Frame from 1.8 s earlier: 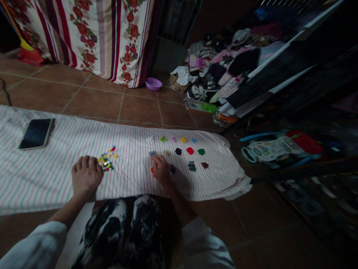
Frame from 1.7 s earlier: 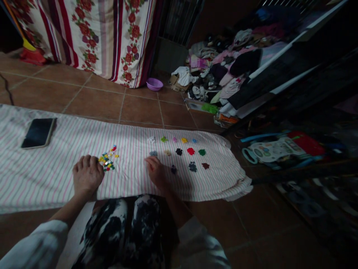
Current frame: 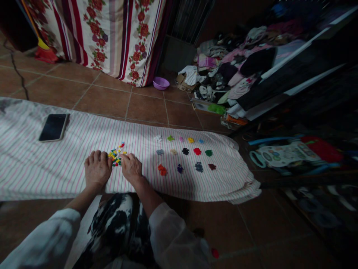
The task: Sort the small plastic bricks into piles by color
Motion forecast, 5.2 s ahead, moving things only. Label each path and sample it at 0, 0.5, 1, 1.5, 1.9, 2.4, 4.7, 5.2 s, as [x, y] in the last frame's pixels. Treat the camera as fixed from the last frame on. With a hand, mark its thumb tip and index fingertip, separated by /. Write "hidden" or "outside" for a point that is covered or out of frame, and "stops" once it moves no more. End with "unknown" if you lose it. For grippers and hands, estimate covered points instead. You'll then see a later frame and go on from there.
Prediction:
small green brick: hidden hidden hidden [125, 158] [129, 156] [138, 155] hidden hidden
right hand: [122, 160]/[119, 155] [121, 161]/[117, 155] [121, 160]/[119, 157] [125, 159]/[123, 158] [129, 157]/[126, 161] [139, 156]/[137, 156] unknown

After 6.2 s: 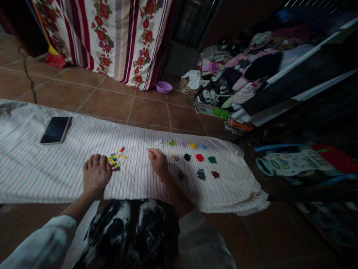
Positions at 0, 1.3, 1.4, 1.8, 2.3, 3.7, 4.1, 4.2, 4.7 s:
small yellow brick: [125, 157] [128, 156] [128, 156] [131, 154] [171, 144] [195, 145] hidden hidden hidden
right hand: [150, 153]/[147, 151] [128, 158]/[126, 156] [128, 158]/[126, 156] [131, 157]/[128, 154] [170, 145]/[168, 143] [197, 146]/[194, 144] [200, 144]/[196, 140] [199, 143]/[195, 139] [174, 144]/[170, 141]

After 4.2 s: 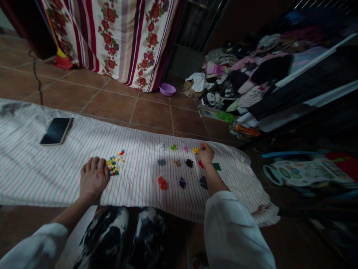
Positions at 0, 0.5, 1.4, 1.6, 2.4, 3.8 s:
small yellow brick: [123, 161] [123, 161] [124, 161] [124, 161] [125, 161] [192, 152]
right hand: [202, 148]/[198, 144] [176, 149]/[171, 146] [124, 162]/[122, 159] [124, 163]/[121, 161] [128, 163]/[124, 161] [191, 154]/[189, 151]

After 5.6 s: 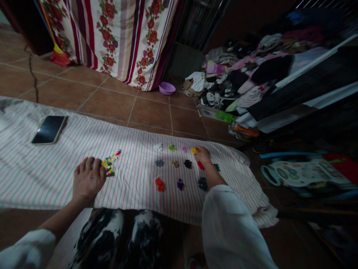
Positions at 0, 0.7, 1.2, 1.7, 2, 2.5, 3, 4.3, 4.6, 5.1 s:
small yellow brick: hidden hidden hidden hidden hidden [115, 160] [117, 159] [164, 154] [183, 155] [202, 153]
right hand: [196, 150]/[192, 148] [200, 151]/[197, 149] [182, 146]/[178, 142] [133, 161]/[128, 159] [119, 163]/[114, 159] [115, 162]/[112, 158] [117, 161]/[115, 161] [164, 156]/[161, 153] [184, 156]/[180, 154] [203, 153]/[199, 152]

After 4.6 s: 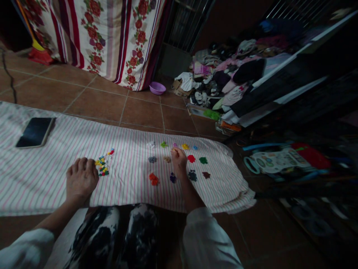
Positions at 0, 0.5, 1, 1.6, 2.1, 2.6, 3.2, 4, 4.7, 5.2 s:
small yellow brick: [174, 150] [192, 148] [189, 148] [188, 148] hidden hidden hidden hidden hidden hidden
right hand: [175, 151]/[171, 150] [192, 148]/[189, 147] [189, 152]/[186, 147] [189, 149]/[187, 146] [188, 149]/[186, 144] [188, 149]/[187, 143] [185, 145]/[182, 140] [110, 172]/[104, 172] [105, 173]/[99, 170] [107, 169]/[105, 165]

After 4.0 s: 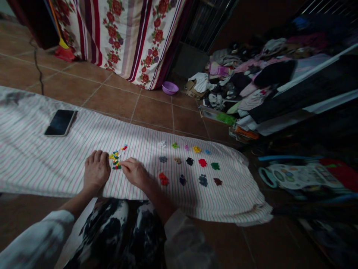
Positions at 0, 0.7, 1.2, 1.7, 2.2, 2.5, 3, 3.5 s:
small dark green brick: hidden hidden hidden hidden hidden hidden [120, 168] [133, 161]
right hand: [122, 167]/[117, 166] [117, 167]/[112, 164] [120, 163]/[118, 160] [122, 162]/[119, 159] [122, 166]/[119, 160] [120, 167]/[118, 166] [119, 170]/[118, 169] [133, 163]/[130, 159]

